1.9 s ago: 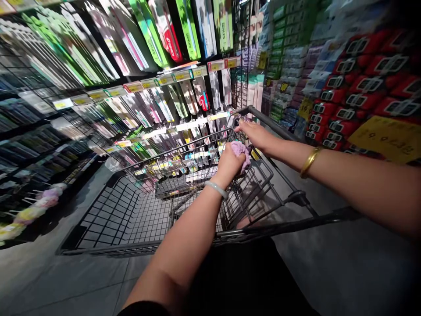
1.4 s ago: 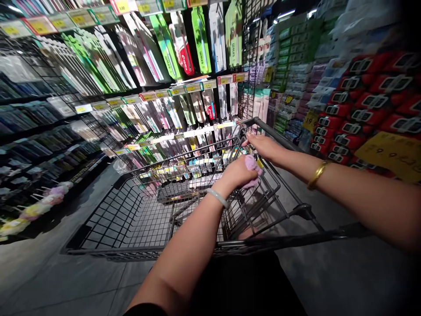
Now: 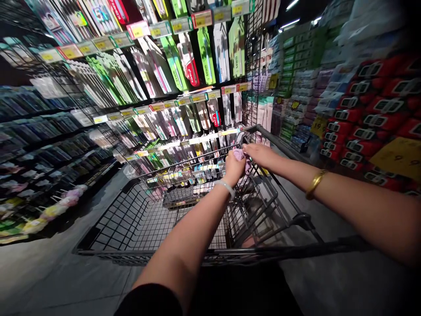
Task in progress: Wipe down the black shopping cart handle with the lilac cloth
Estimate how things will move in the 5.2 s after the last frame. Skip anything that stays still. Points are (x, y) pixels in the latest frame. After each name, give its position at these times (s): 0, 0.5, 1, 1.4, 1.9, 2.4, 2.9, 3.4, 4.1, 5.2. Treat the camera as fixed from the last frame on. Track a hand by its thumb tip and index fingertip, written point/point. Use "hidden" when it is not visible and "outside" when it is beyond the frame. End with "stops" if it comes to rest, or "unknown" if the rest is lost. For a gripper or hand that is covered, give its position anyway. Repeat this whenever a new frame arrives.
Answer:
lilac cloth: (239, 155) (254, 171) (263, 178) (261, 175) (266, 183) (254, 184) (257, 186) (261, 195) (268, 213) (243, 256)
black wire shopping cart: (197, 209) (204, 206) (203, 211) (201, 210) (204, 210) (204, 210) (204, 211) (194, 217) (183, 228) (178, 224)
left hand: (244, 159)/(239, 153) (251, 176)/(254, 163) (258, 185)/(259, 172) (255, 183)/(256, 170) (264, 194)/(261, 182) (254, 196)/(251, 183) (255, 198)/(251, 185) unknown
right hand: (242, 145)/(242, 155) (243, 144)/(245, 148) (242, 147)/(245, 154) (241, 149)/(244, 156) (241, 149)/(244, 156) (240, 150)/(244, 156) (239, 150)/(244, 156) (232, 175)/(230, 163) (270, 215)/(268, 211) (246, 269)/(232, 256)

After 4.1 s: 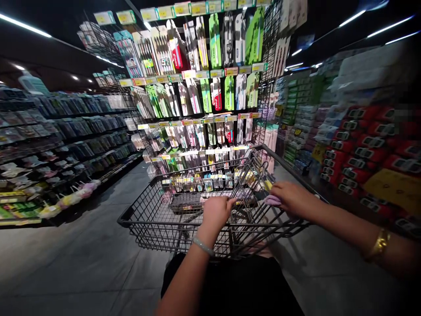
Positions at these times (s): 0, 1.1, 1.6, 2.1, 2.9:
lilac cloth: (273, 201) (256, 226) (249, 232) (271, 233) (260, 219)
black wire shopping cart: (212, 207) (205, 207) (212, 210) (194, 212) (194, 209)
left hand: (237, 200)/(231, 203) (228, 209)/(221, 218) (223, 211)/(216, 218) (195, 211)/(189, 223) (270, 262)/(266, 260)
right hand: (275, 202)/(273, 200) (257, 234)/(248, 226) (252, 241)/(240, 233) (273, 236)/(262, 226) (255, 215)/(257, 217)

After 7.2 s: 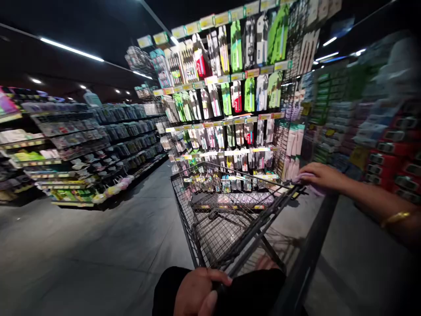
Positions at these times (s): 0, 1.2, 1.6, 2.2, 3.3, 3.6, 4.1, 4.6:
lilac cloth: (309, 184) hidden hidden hidden (273, 244) (268, 216) (270, 222) (275, 206)
black wire shopping cart: (229, 219) (238, 228) (241, 238) (253, 230) (242, 220) (234, 218) (224, 215) (222, 208)
left hand: (212, 288)/(220, 310) outside outside (251, 292)/(254, 272) (223, 275)/(212, 258) (223, 274)/(208, 259) (245, 245)/(226, 244) (259, 228)/(257, 226)

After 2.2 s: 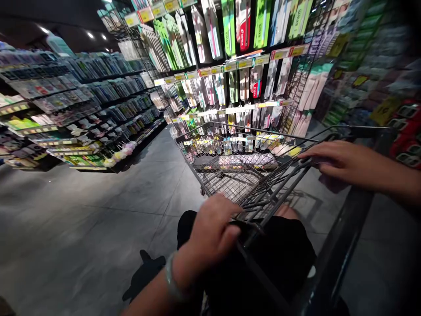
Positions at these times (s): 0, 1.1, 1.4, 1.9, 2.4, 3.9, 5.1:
lilac cloth: hidden (266, 193) (265, 169) (267, 174) (274, 160) (252, 170) hidden
black wire shopping cart: (247, 180) (237, 175) (228, 172) (219, 171) (217, 165) (230, 169) (237, 172)
left hand: (238, 231)/(244, 216) (216, 219)/(207, 206) (216, 218)/(203, 207) (239, 196)/(221, 196) (254, 182)/(253, 181) (218, 182)/(213, 187) (220, 197)/(215, 204)

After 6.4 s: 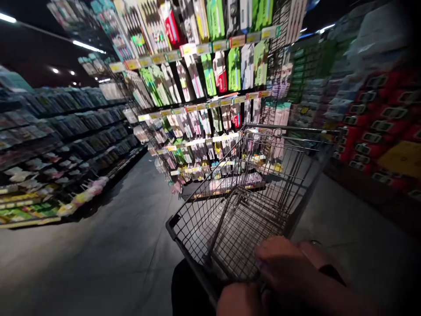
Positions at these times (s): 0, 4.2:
lilac cloth: (262, 263) (264, 252)
left hand: (263, 292)/(259, 301) (244, 301)/outside

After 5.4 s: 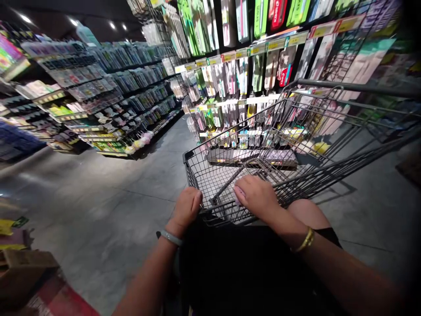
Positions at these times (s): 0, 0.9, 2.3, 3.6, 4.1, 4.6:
lilac cloth: (238, 193) (244, 170) (246, 169) (251, 168) (262, 168) (262, 168)
black wire shopping cart: (270, 165) (265, 154) (255, 154) (259, 154) (249, 156) (247, 158)
left hand: (199, 192)/(200, 204) (205, 170)/(203, 179) (237, 163)/(232, 171) (248, 160)/(242, 169) (240, 161)/(234, 171) (255, 162)/(249, 171)
right hand: (236, 188)/(238, 188) (241, 162)/(244, 163) (246, 174)/(243, 164) (250, 163)/(250, 162) (261, 169)/(261, 163) (263, 169)/(261, 163)

